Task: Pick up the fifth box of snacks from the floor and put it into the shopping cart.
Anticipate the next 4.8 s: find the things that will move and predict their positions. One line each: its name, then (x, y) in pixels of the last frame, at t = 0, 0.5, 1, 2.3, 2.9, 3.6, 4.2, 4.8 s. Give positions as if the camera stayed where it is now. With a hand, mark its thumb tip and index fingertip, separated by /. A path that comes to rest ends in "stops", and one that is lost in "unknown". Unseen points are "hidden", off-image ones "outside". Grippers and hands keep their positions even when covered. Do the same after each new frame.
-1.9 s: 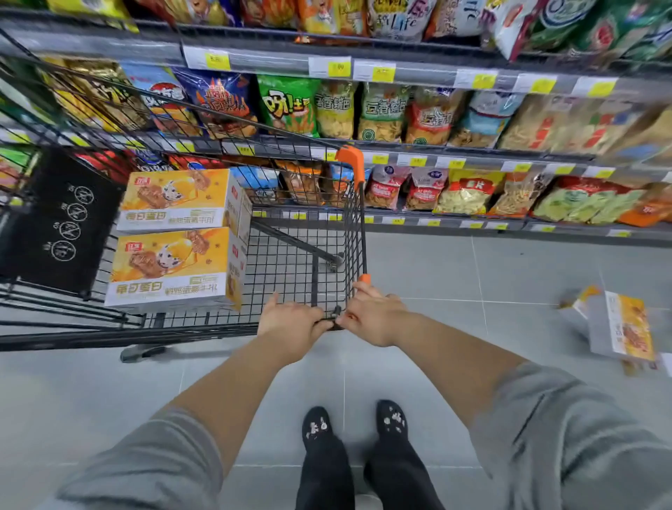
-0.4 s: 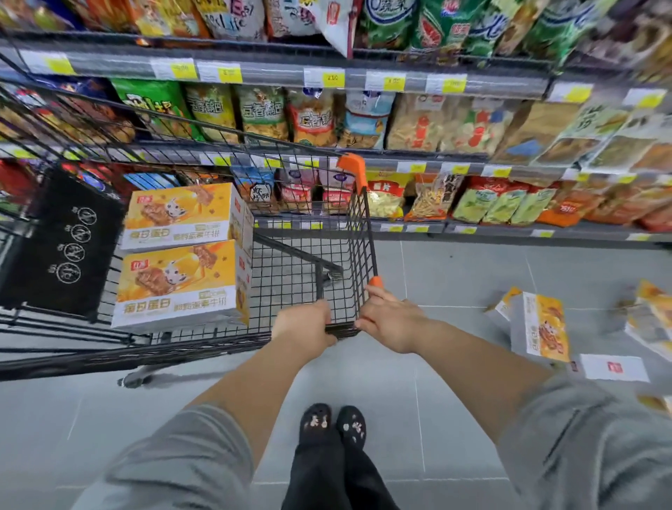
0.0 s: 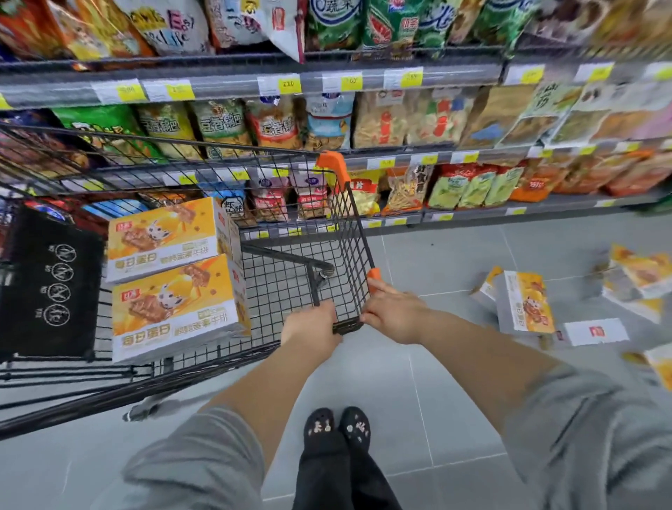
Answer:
black wire shopping cart with orange corners: (210, 268) (155, 293) stops
yellow and white snack box: (525, 302) (525, 302) (525, 302) (534, 311) (549, 301) outside outside outside
left hand: (340, 333)/(328, 316) (426, 278)/(416, 249) (594, 301)/(577, 277) (541, 292)/(524, 278) (560, 277)/(532, 263) outside outside outside/(541, 128)
right hand: (361, 313)/(362, 317) (463, 297)/(462, 285) (651, 335)/(645, 327) (553, 322)/(541, 340) (579, 310)/(563, 318) outside outside outside/(663, 63)

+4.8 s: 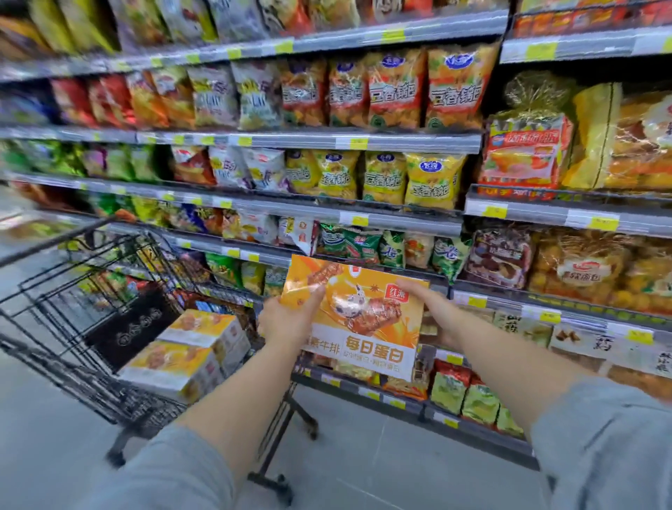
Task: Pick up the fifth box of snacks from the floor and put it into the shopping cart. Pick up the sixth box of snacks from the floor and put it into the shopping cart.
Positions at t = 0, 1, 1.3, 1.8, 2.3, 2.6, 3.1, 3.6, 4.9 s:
yellow and white snack box: (355, 315) (185, 319) (192, 306) (199, 317) (199, 321) (198, 318) (196, 311) stops
left hand: (320, 282)/(275, 296) (148, 296)/(132, 309) (155, 274)/(151, 295) (169, 287)/(162, 305) (180, 298)/(168, 316) (195, 286)/(194, 289) (269, 271)/(277, 268) (404, 358)/(413, 357) outside
right hand: (396, 280)/(403, 294) (206, 283)/(219, 307) (212, 277)/(241, 302) (216, 295)/(239, 314) (212, 308)/(216, 315) (225, 292)/(233, 300) (285, 286)/(284, 291) (429, 397)/(423, 403) outside

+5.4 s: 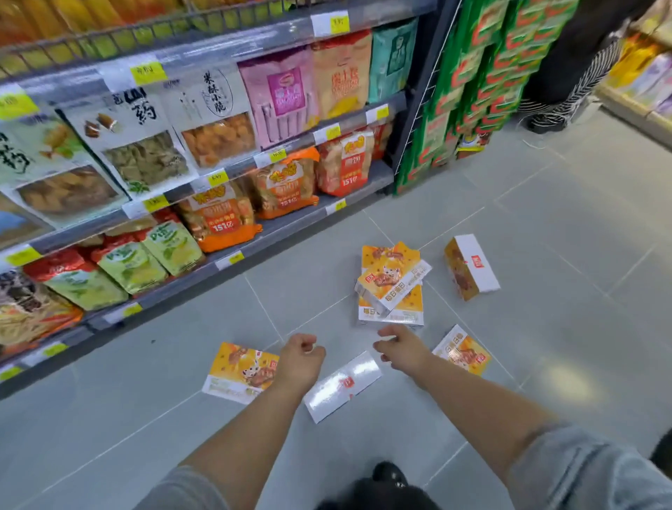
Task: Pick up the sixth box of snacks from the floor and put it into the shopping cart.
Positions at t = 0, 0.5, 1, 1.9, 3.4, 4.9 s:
yellow and white snack box: (342, 386) (343, 381) (334, 368) (194, 276) hidden hidden
left hand: (319, 351)/(315, 341) (325, 405)/(302, 363) (324, 404)/(301, 374) (68, 416)/(11, 317) unknown
right hand: (376, 345)/(378, 336) (372, 372)/(371, 343) (363, 373)/(357, 342) (279, 263)/(226, 161) unknown

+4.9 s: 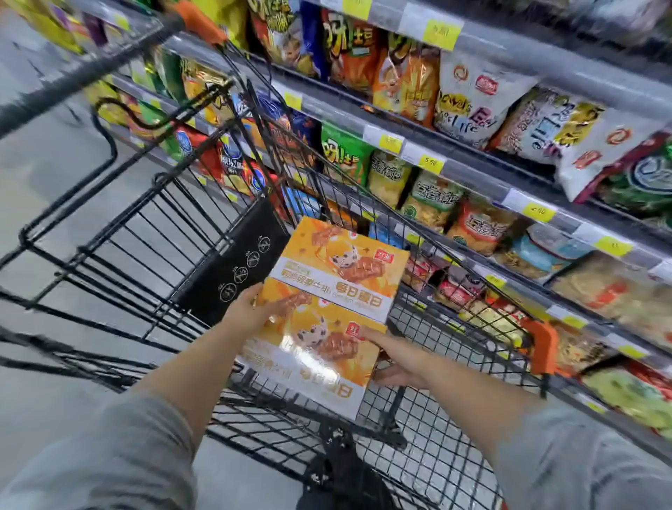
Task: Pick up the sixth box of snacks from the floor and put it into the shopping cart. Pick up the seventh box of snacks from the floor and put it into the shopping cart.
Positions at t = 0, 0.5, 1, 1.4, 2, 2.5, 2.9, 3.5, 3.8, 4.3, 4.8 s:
left hand: (293, 307)/(280, 296) (338, 289)/(325, 266) (623, 430)/(611, 400) outside outside outside outside outside outside outside outside
right hand: (354, 330)/(358, 342) (393, 332)/(397, 336) outside outside outside outside outside outside outside outside outside

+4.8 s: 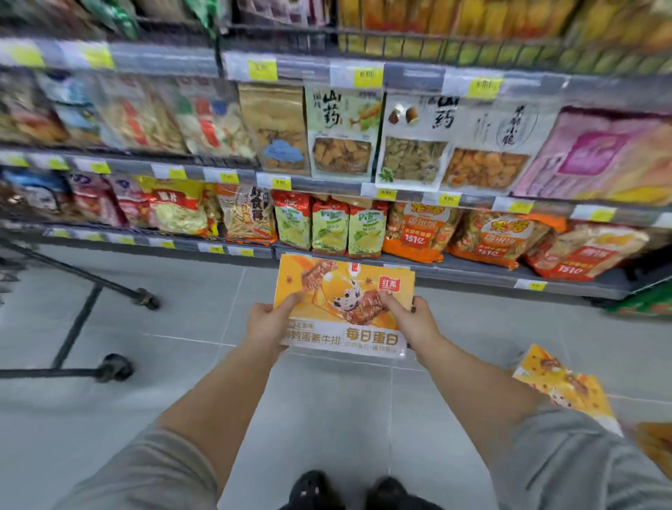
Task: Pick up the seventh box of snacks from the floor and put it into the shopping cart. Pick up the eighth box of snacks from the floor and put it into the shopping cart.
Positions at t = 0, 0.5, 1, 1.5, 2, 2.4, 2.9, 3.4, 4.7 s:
yellow and white snack box: (344, 305) (197, 59) hidden hidden outside outside outside outside outside
left hand: (306, 290)/(285, 307) outside/(57, 122) unknown
right hand: (380, 290)/(395, 296) outside unknown

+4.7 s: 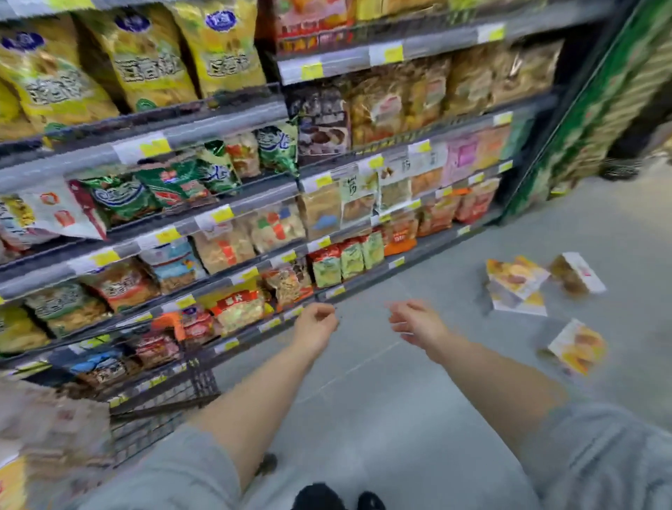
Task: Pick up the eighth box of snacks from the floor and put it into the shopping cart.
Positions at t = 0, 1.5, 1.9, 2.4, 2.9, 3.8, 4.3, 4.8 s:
yellow and white snack box: (519, 277) (519, 277) (519, 277) (521, 278) (512, 286) (493, 223) (465, 192) (364, 207)
left hand: (332, 316)/(335, 309) (576, 228)/(575, 226) (553, 245)/(552, 244) (525, 281)/(519, 286) (510, 285)/(502, 286) (498, 211)/(481, 216) (477, 184)/(459, 193) (362, 199)/(334, 218)
right hand: (390, 307)/(393, 312) (631, 238)/(628, 240) (598, 249)/(597, 253) (550, 277)/(559, 277) (535, 277)/(544, 279) (519, 208)/(526, 206) (497, 166)/(495, 163) (399, 171)/(398, 165)

